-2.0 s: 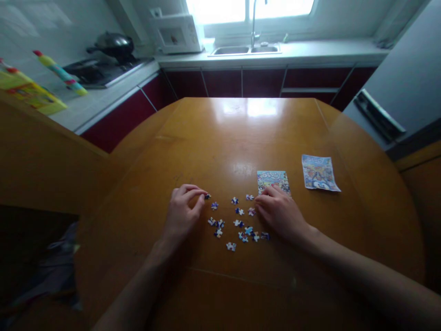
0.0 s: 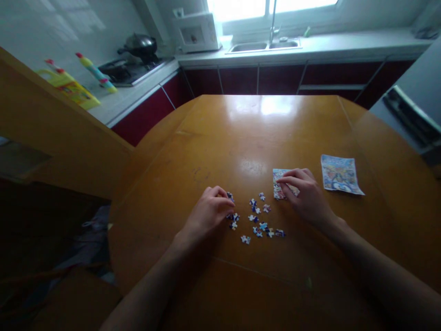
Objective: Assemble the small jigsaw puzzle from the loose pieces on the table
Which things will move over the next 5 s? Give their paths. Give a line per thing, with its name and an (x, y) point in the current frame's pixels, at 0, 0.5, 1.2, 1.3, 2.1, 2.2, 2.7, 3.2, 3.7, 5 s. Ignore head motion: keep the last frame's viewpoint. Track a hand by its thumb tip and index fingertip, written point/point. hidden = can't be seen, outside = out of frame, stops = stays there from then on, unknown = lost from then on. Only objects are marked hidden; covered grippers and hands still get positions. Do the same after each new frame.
pale blue patterned puzzle piece: (258, 232) (258, 232) (258, 232) (258, 232) (257, 231) (258, 231) (260, 232) (262, 232) (289, 203) (290, 200)
left hand: (234, 209)/(235, 210) (243, 228)/(246, 230) (253, 225)/(256, 224) (255, 228)/(257, 227) (255, 231)/(256, 232) (255, 232)/(255, 233) (257, 231)/(258, 230) (259, 233)/(262, 228) (254, 225)/(258, 221) (251, 220)/(257, 222)
right hand: (281, 184)/(276, 184) (284, 215)/(277, 216) (281, 222)/(276, 226) (279, 223)/(274, 228) (285, 217)/(280, 218) (282, 222)/(280, 226) (267, 238)/(264, 233) (269, 235)/(266, 234) (293, 209)/(290, 209) (295, 205)/(292, 207)

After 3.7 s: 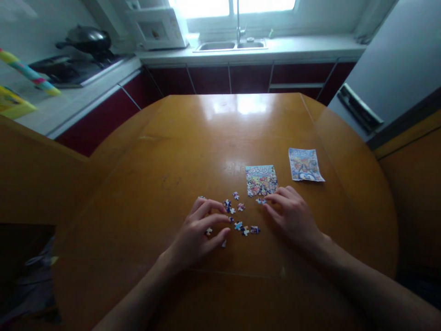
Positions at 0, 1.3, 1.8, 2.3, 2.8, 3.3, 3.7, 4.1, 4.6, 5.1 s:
bright blue puzzle piece: (238, 225) (238, 225) (238, 225) (238, 225) (240, 228) (236, 229) (235, 229) (236, 231) (242, 228) (272, 215)
left hand: (227, 229)/(231, 224) (223, 224)/(230, 225) (223, 224)/(230, 226) (226, 226)/(232, 228) (235, 233)/(244, 225) (236, 233)/(235, 232) (232, 229)/(238, 226) (232, 232)/(234, 231) (234, 232)/(237, 226) (228, 223)/(235, 220)
right hand: (265, 206)/(263, 206) (268, 201)/(266, 204) (265, 203)/(264, 202) (263, 204)/(263, 203) (264, 206)/(262, 203) (268, 205)/(265, 203) (274, 200)/(269, 200) (249, 227)/(245, 228) (247, 231)/(243, 235) (274, 217)/(275, 221)

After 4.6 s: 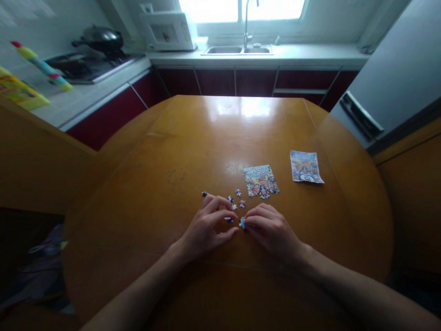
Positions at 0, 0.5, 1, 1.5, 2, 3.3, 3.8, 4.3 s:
bright blue puzzle piece: (243, 222) (271, 212) (270, 211) (267, 200) (265, 199) stops
left hand: (235, 225)/(238, 220) (230, 217)/(237, 215) (229, 216)/(235, 215) (228, 215)/(236, 214) (227, 215)/(234, 215) (226, 214)/(234, 214) (224, 211)/(231, 210) (224, 211)/(231, 210)
right hand: (247, 224)/(244, 228) (274, 214)/(275, 218) (273, 216)/(275, 216) (271, 203)/(270, 206) (270, 201)/(268, 204) (265, 192)/(261, 181) (277, 185)/(270, 182) (271, 198)/(266, 205)

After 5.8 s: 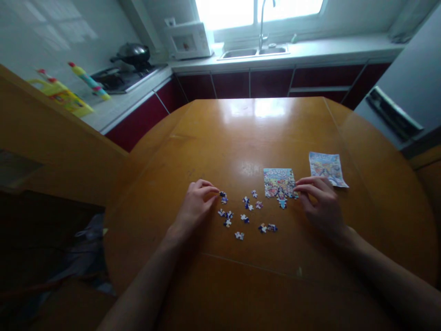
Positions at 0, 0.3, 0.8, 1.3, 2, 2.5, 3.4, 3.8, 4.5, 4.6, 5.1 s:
dark navy puzzle piece: (223, 194) (223, 195) (259, 225) (274, 225) (282, 209) stops
left hand: (219, 194)/(220, 194) (221, 195)/(223, 194) (251, 224)/(254, 223) (257, 231)/(260, 223) (248, 222)/(255, 219) (248, 221)/(255, 219) (242, 212)/(249, 212) (226, 196)/(231, 194) (222, 191)/(222, 189) (221, 191)/(221, 189) (221, 200)/(219, 203)
right hand: (300, 191)/(295, 192) (300, 191)/(295, 192) (271, 229)/(267, 230) (282, 228)/(278, 231) (288, 212)/(284, 215) (289, 211)/(285, 213) (288, 209)/(285, 210) (322, 187)/(315, 186) (326, 185)/(319, 185) (325, 186)/(319, 185) (321, 188)/(317, 187)

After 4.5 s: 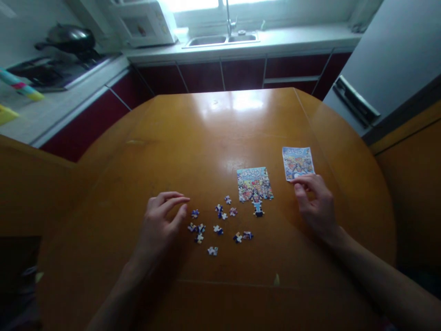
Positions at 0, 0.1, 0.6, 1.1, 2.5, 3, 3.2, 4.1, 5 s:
blue and purple puzzle piece: (201, 228) (201, 228) (201, 228) (201, 230) (234, 239) (235, 239) (235, 240) (253, 226) (265, 200)
left hand: (187, 206)/(189, 203) (186, 206)/(188, 203) (190, 215)/(189, 218) (198, 228)/(202, 228) (233, 242)/(232, 239) (232, 241)/(232, 236) (232, 241)/(233, 236) (222, 231)/(226, 230) (218, 230)/(225, 228)
right hand: (297, 186)/(291, 186) (297, 186)/(291, 186) (294, 189)/(289, 189) (295, 189)/(289, 190) (237, 244)/(235, 243) (237, 241)/(237, 238) (236, 240)/(236, 238) (256, 230)/(252, 223) (266, 202)/(264, 198)

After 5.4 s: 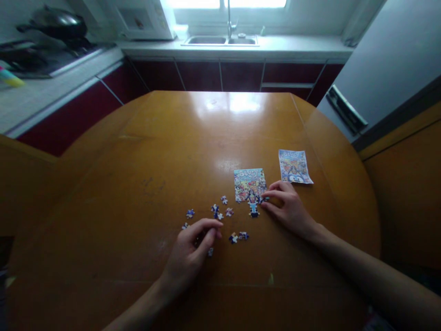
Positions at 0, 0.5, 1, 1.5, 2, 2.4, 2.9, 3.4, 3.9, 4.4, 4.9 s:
blue and purple puzzle piece: (261, 200) (270, 222) (235, 223) (229, 228) stops
navy and white puzzle piece: (215, 209) (215, 209) (215, 209) (214, 210) (213, 211) (222, 224) (231, 233) (233, 237) (236, 241) (258, 202) (245, 203)
left hand: (214, 230)/(221, 228) (207, 222)/(212, 220) (192, 208)/(195, 205) (211, 211)/(216, 208) (210, 213)/(211, 214) (219, 224)/(222, 223) (227, 236)/(227, 232) (232, 242)/(232, 237) (230, 245)/(233, 230) (217, 235)/(226, 222) (212, 236)/(221, 223)
right hand: (264, 202)/(261, 198) (275, 223)/(271, 222) (237, 226)/(235, 224) (235, 222)/(229, 224) (231, 221)/(224, 223) (227, 228)/(224, 229) (238, 241)/(231, 239) (238, 242)/(234, 238) (247, 244)/(239, 246) (261, 205)/(255, 207) (249, 206)/(245, 209)

